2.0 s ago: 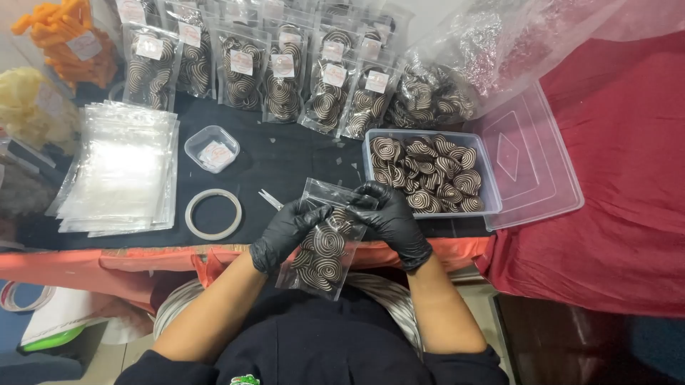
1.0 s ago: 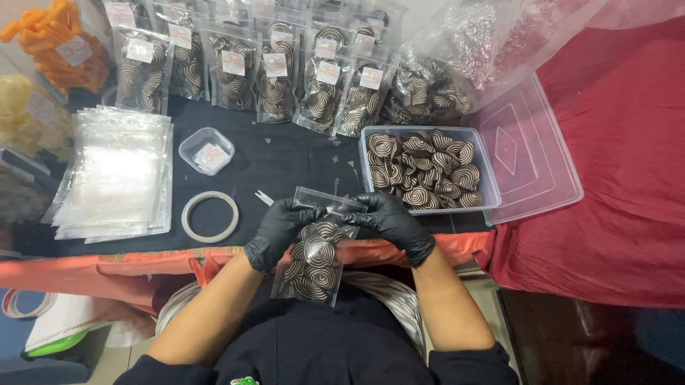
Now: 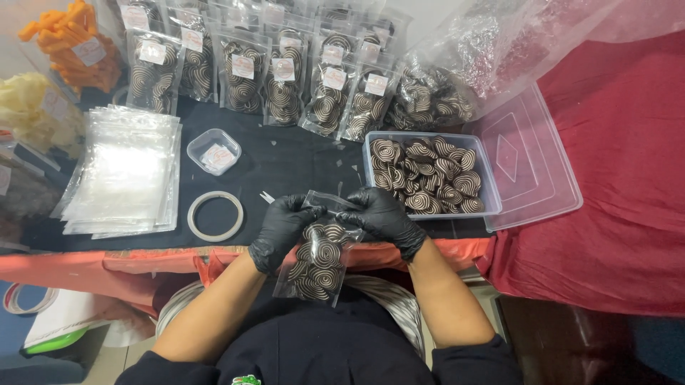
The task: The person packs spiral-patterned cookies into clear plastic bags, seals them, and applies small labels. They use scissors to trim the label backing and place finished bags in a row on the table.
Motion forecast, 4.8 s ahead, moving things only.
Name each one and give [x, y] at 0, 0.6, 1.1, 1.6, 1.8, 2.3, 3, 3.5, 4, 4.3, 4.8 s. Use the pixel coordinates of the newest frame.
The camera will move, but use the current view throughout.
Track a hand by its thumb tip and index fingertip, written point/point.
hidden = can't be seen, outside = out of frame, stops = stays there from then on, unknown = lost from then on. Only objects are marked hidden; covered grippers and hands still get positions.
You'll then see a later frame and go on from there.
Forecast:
clear bag full of spiral cookies: [318, 251] [314, 238] [313, 230] [317, 230] [309, 228] [336, 180] [332, 175] stops
left hand: [328, 210]/[328, 203] [310, 193]/[308, 188] [312, 192]/[305, 184] [320, 193]/[316, 184] [310, 188]/[309, 180] [328, 241]/[322, 191] [310, 219]/[308, 199] [304, 219]/[305, 199] [315, 240]/[316, 222] [244, 245]/[240, 226] [219, 235]/[211, 220]
right hand: [336, 219]/[344, 218] [337, 203]/[339, 192] [342, 196]/[345, 190] [324, 196]/[330, 195] [325, 185]/[323, 178] [356, 141]/[362, 130] [218, 156]/[205, 142] [215, 145]/[211, 140] [263, 177]/[262, 172] [260, 181]/[256, 172] [241, 185]/[239, 179]

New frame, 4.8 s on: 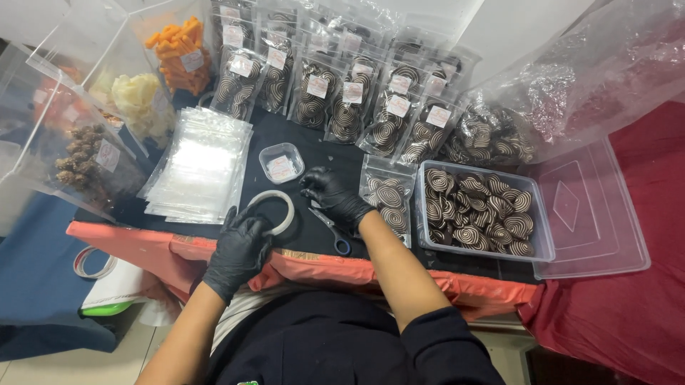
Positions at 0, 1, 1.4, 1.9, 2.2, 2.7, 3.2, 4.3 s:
roll of clear tape: [270, 213] [271, 185] [274, 183] hidden hidden hidden hidden [263, 205]
small scissors: [333, 229] [333, 229] [333, 229] [323, 224] [318, 222] [307, 226] [308, 214] [310, 219]
left hand: [272, 236]/[269, 221] [306, 197]/[299, 191] [307, 196]/[303, 189] [286, 188]/[282, 185] [287, 192]/[283, 188] [294, 192]/[289, 183] [294, 192]/[287, 180] [287, 222]/[282, 215]
right hand: [300, 193]/[299, 187] [338, 200]/[343, 199] [331, 201]/[324, 192] [302, 224]/[307, 200] [333, 239]/[332, 222] [329, 251]/[315, 227] [317, 208]/[303, 219] [315, 225]/[310, 234]

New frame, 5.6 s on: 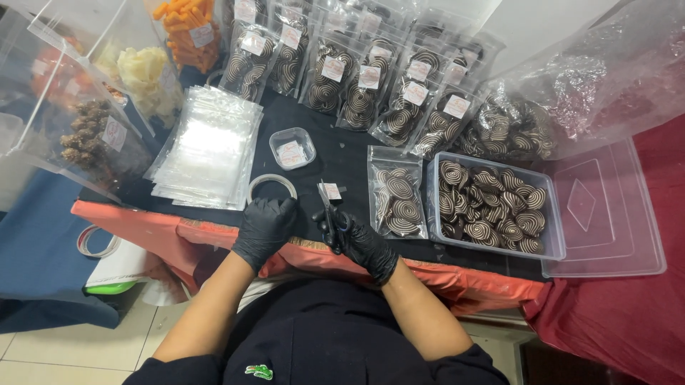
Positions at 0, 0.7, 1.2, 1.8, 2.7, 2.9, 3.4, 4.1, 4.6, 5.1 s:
clear bag full of spiral cookies: [397, 194] [397, 194] [397, 194] [397, 194] [402, 193] [397, 191] [397, 198] [403, 203] [406, 207] [397, 207]
small white label: [330, 191] [333, 212] [328, 184] [377, 204] [437, 201] [436, 201] [402, 183] [406, 190] [408, 194] [397, 194]
small scissors: [329, 211] [329, 246] [341, 207] [317, 197] stops
left hand: [296, 214]/[291, 202] [323, 213]/[322, 215] [325, 192]/[318, 185] [367, 214]/[364, 201] [386, 180]/[371, 173] [386, 177]/[378, 173] [375, 187]/[374, 180] [389, 186]/[380, 172] [386, 185]/[384, 179] [384, 190]/[380, 186]
right hand: [333, 212]/[320, 218] [337, 251]/[334, 254] [341, 223]/[345, 217] [387, 205]/[388, 202] [444, 204]/[446, 205] [441, 208]/[443, 205] [413, 191]/[414, 190] [421, 196]/[448, 184] [431, 185]/[432, 187] [421, 188]/[421, 185]

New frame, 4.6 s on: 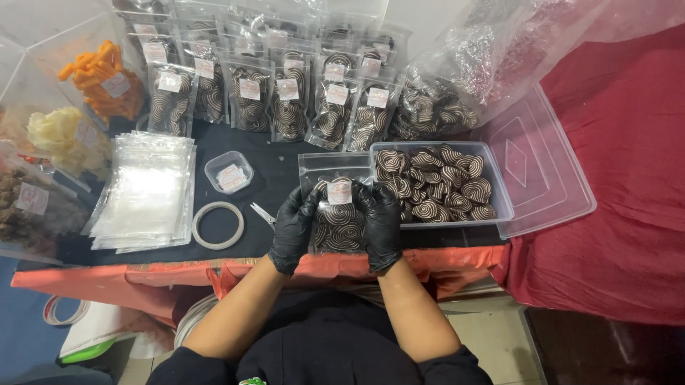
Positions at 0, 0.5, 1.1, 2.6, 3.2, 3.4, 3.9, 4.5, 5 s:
clear bag full of spiral cookies: [337, 205] [330, 208] [298, 115] [241, 104] [252, 98] stops
small white label: [339, 192] [331, 195] [300, 112] hidden [250, 86] stops
clear zip bag: hidden hidden hidden hidden [137, 189] [141, 193] [167, 113] [318, 187] [336, 192]
left hand: [318, 188]/[317, 183] [318, 194]/[315, 191] [289, 223]/[271, 192] [287, 232]/[277, 205] [284, 230]/[279, 211] [283, 230]/[274, 206] [296, 234]/[282, 210] [313, 219]/[303, 205] [322, 220]/[320, 211]
right hand: [352, 179]/[354, 181] [344, 184]/[344, 182] [325, 70]/[328, 71] [219, 49]/[216, 22] [167, 163]/[156, 118] [169, 172]/[159, 127] [223, 103]/[219, 90] [312, 230]/[315, 208] [325, 234]/[332, 206]

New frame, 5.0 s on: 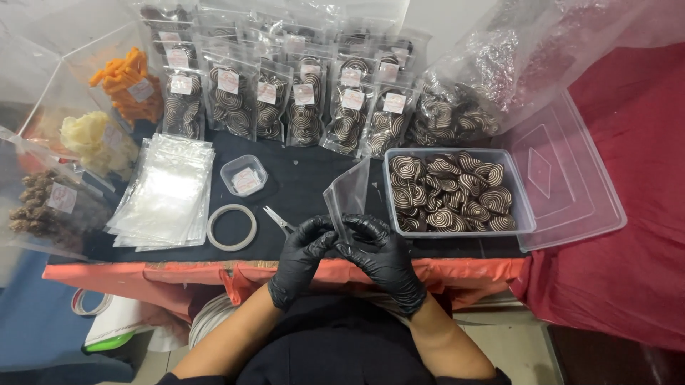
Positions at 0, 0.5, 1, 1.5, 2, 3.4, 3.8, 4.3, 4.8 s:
clear zip bag: [347, 203] [345, 195] [331, 210] [333, 209] [316, 194] [365, 244] [366, 238] [346, 209] [353, 205]
left hand: [333, 230]/[331, 220] [342, 232]/[342, 227] [348, 235]/[340, 217] [346, 245]/[344, 229] [355, 235]/[348, 225] [328, 255]/[340, 205] [343, 256]/[353, 207] [343, 234]/[330, 191] [353, 231]/[341, 186]
right hand: [334, 246]/[343, 219] [351, 234]/[344, 211] [342, 246]/[351, 243] [354, 247]/[347, 223] [357, 231]/[357, 210] [379, 271]/[381, 254] [382, 264]/[384, 255] [414, 203]/[427, 191] [436, 197]/[454, 184]

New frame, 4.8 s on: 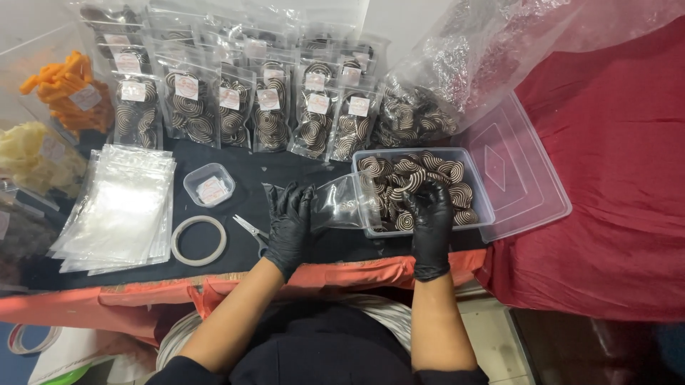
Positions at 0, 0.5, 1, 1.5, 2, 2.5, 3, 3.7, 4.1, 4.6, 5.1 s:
clear zip bag: [324, 204] [323, 207] [325, 208] [321, 207] [330, 217] [352, 219] [358, 230] [327, 201] [325, 202] [328, 203] [332, 206]
pair of spiral cookies: [407, 187] [330, 216] [328, 215] [313, 220] [331, 229] [332, 225] [330, 237] [303, 214] stops
spiral cookie: hidden hidden hidden hidden hidden hidden hidden hidden hidden [413, 195] [319, 199]
left hand: [325, 231]/[311, 186] [332, 229]/[306, 191] [334, 234]/[306, 195] [332, 229]/[304, 195] [336, 241]/[317, 201] [318, 221]/[308, 218] [326, 231]/[324, 225] [304, 211]/[304, 202] [301, 215]/[301, 204] [305, 214]/[303, 204] [305, 212]/[303, 210]
right hand: [405, 191]/[420, 178] [382, 186]/[383, 179] [369, 182]/[369, 170] [401, 185]/[418, 173] [380, 232]/[373, 225] [406, 207]/[403, 201] [397, 241]/[397, 219] [404, 207]/[404, 197] [393, 212]/[398, 203] [424, 197]/[434, 188] [388, 196]/[385, 182]

